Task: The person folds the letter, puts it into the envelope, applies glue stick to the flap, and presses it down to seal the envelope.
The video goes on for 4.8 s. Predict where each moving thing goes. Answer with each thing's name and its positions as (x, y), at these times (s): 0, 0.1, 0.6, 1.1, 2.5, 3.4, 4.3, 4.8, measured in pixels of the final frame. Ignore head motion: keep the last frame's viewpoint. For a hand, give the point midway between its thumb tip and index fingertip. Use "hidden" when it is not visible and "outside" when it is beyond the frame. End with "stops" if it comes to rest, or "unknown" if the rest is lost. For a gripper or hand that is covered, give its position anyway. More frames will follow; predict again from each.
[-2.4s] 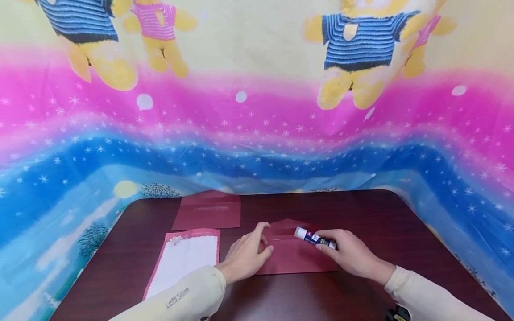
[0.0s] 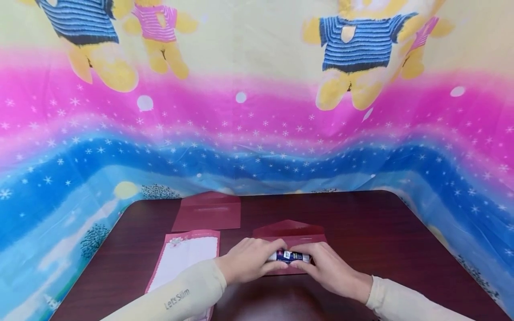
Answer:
blue and white glue stick: (292, 256) (292, 254) (298, 246) (301, 245) (297, 243) (286, 242) stops
translucent glue stick cap: (273, 256) (272, 250) (253, 231) (241, 231) hidden (236, 240) stops
left hand: (289, 263) (287, 257) (261, 234) (247, 237) (266, 235) (283, 240) stops
right hand: (289, 263) (292, 261) (299, 251) (302, 250) (299, 247) (300, 250) stops

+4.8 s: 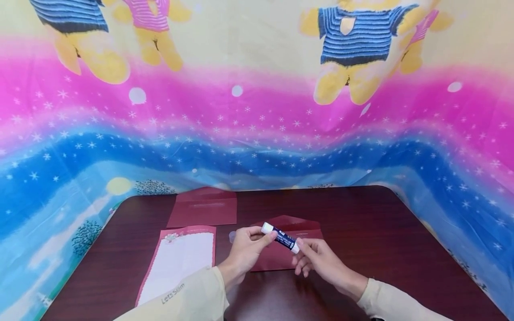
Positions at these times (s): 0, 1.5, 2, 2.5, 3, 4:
blue and white glue stick: (281, 237) (293, 235) (295, 233) (294, 230) (286, 222) (270, 228)
left hand: (278, 233) (265, 237) (262, 241) (262, 248) (261, 255) (261, 254)
right hand: (295, 248) (300, 238) (302, 235) (301, 230) (291, 221) (269, 230)

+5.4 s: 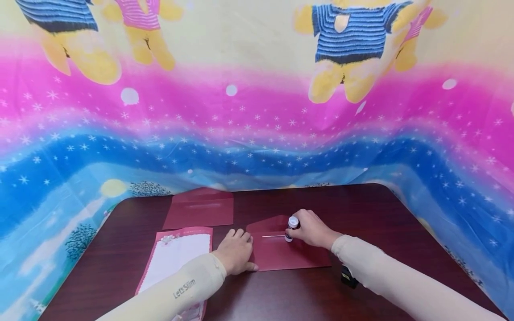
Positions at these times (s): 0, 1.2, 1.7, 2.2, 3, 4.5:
blue and white glue stick: (292, 228) (309, 222) (280, 226) (266, 230) (287, 229) (312, 225)
right hand: (292, 233) (308, 224) (278, 229) (266, 234) (286, 233) (313, 226)

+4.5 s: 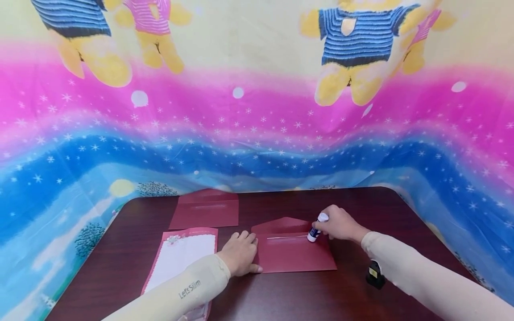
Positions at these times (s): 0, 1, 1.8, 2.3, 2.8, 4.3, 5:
blue and white glue stick: (317, 227) (304, 229) (291, 234) (288, 233) (289, 231) (287, 234) (290, 237)
left hand: (262, 257) (270, 238) (289, 226) (285, 225) (286, 224) (284, 228) (241, 241)
right hand: (319, 228) (308, 228) (294, 233) (299, 248) (301, 242) (296, 244) (298, 245)

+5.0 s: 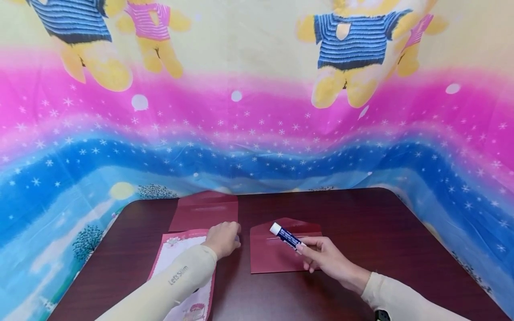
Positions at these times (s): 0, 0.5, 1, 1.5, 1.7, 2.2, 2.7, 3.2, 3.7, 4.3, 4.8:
blue and white glue stick: (288, 237) (283, 239) (282, 243) (280, 249) (279, 249) (280, 251) (278, 244) (283, 255) (309, 242) (340, 234) (360, 228)
translucent glue stick cap: (237, 238) (255, 229) (258, 239) (261, 247) (261, 248) (263, 250) (262, 243) (270, 251) (298, 234) (332, 222) (352, 217)
left hand: (240, 242) (259, 231) (262, 241) (264, 250) (265, 251) (267, 253) (266, 246) (274, 252) (276, 253) (276, 260) (277, 263)
right hand: (297, 245) (292, 245) (289, 246) (285, 251) (285, 254) (285, 255) (281, 248) (283, 260) (310, 249) (342, 240) (364, 234)

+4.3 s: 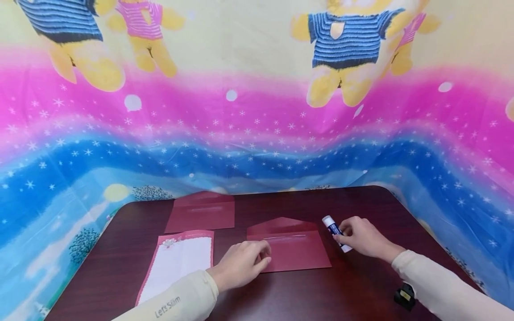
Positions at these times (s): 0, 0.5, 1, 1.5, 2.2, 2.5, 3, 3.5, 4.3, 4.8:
blue and white glue stick: (336, 233) (356, 226) (367, 229) stops
translucent glue stick cap: (328, 220) (348, 216) (360, 218) stops
left hand: (273, 260) (274, 263) (275, 264) (276, 264) (276, 264) (275, 264) (275, 265) (269, 250) (267, 237) (273, 242)
right hand: (339, 239) (360, 232) (370, 234) (371, 234) (370, 232) (371, 232) (371, 232) (352, 220) (310, 231) (306, 237)

